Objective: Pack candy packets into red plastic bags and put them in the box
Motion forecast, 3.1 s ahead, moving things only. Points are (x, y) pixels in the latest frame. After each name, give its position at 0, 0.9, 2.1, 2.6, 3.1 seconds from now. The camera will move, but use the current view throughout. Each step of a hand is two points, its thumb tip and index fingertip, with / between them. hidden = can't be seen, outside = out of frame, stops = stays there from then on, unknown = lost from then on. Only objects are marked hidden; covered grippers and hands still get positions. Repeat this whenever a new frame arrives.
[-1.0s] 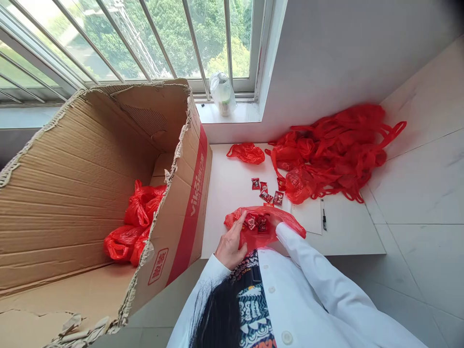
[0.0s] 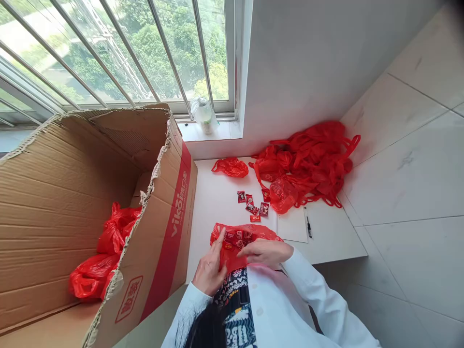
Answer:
red plastic bag of candy: (241, 244) (250, 247) stops
right hand: (251, 260)/(241, 261) (265, 198)/(269, 195) unknown

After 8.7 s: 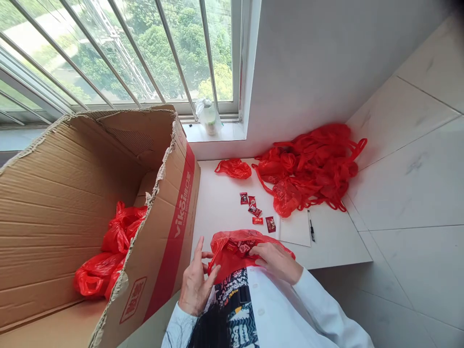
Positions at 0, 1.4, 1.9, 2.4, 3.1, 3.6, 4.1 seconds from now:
red plastic bag of candy: (239, 250) (245, 243) (243, 242) (243, 241) (239, 250) (233, 264) (232, 255)
right hand: (257, 255)/(247, 254) (242, 264)/(238, 262) (240, 264)/(229, 257) (240, 259)/(231, 252) (248, 270)/(246, 272) (231, 252)/(222, 256) (250, 230)/(247, 232)

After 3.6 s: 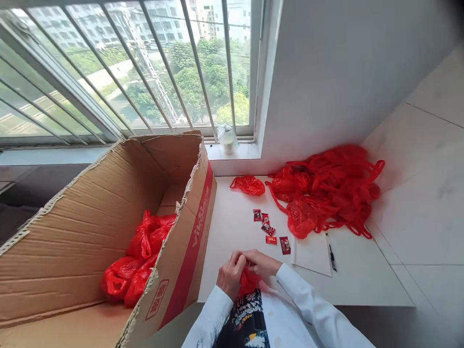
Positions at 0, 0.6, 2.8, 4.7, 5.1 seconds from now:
red plastic bag with handles: hidden hidden hidden (282, 229) (245, 250)
left hand: (243, 265)/(246, 266) (233, 278)/(235, 279) unknown
right hand: (246, 265)/(238, 268) (265, 246)/(262, 248) (277, 226)/(269, 225) (286, 225)/(285, 225) (250, 249)/(248, 245)

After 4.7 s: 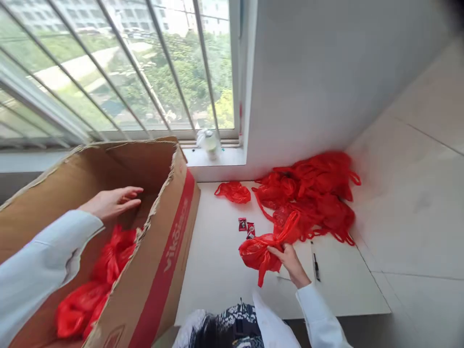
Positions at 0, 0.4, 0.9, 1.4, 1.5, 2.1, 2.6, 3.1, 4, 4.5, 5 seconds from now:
red plastic bag with handles: (265, 250) (224, 280) (230, 289) (240, 284) (240, 284) (232, 287) (232, 286) (236, 281) (235, 265) stops
left hand: (134, 193)/(133, 194) (215, 300)/(220, 281) (213, 287)/(216, 287) (234, 279)/(235, 274) (232, 276)/(233, 276) (225, 278)/(225, 280) (223, 281)/(228, 274) (230, 278)/(228, 282) (220, 266)/(221, 265) (226, 253)/(227, 253) (219, 246)/(217, 250)
right hand: (270, 246)/(269, 244) (230, 277)/(228, 271) (241, 277)/(243, 282) (247, 274)/(248, 283) (249, 273)/(248, 281) (241, 275)/(242, 269) (242, 276)/(242, 279) (244, 270)/(245, 274) (256, 264)/(248, 252) (244, 253)/(241, 252) (246, 252)/(249, 253)

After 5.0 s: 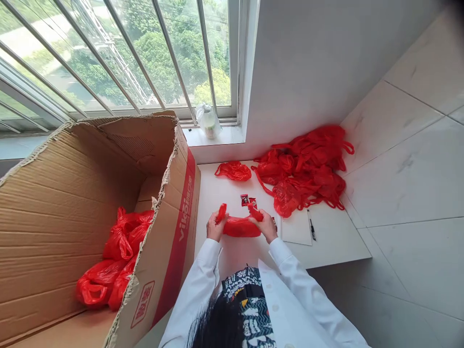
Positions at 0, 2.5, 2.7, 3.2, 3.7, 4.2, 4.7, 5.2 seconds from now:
red plastic bag with handles: (241, 226) (248, 235) (248, 236) (252, 238) (242, 231) (236, 226) (234, 238) (231, 243)
large red and gold snack packet: hidden (259, 229) (257, 239) (243, 255) (259, 249) (242, 244) (225, 238) (221, 243)
small dark red candy packet: (273, 225) (273, 225) (273, 225) (273, 225) (273, 225) (273, 225) (272, 223) (262, 212)
left hand: (227, 213)/(225, 217) (223, 249)/(217, 226) (228, 248)/(227, 232) (237, 267)/(227, 272) (224, 258)/(225, 237) (221, 258)/(215, 227) (212, 261)/(211, 228) (214, 269)/(199, 235)
right hand: (252, 217)/(254, 218) (261, 235)/(259, 228) (262, 243)/(259, 234) (246, 267)/(245, 246) (264, 251)/(262, 249) (239, 238)/(237, 230) (276, 218)/(271, 217) (259, 214)/(261, 212)

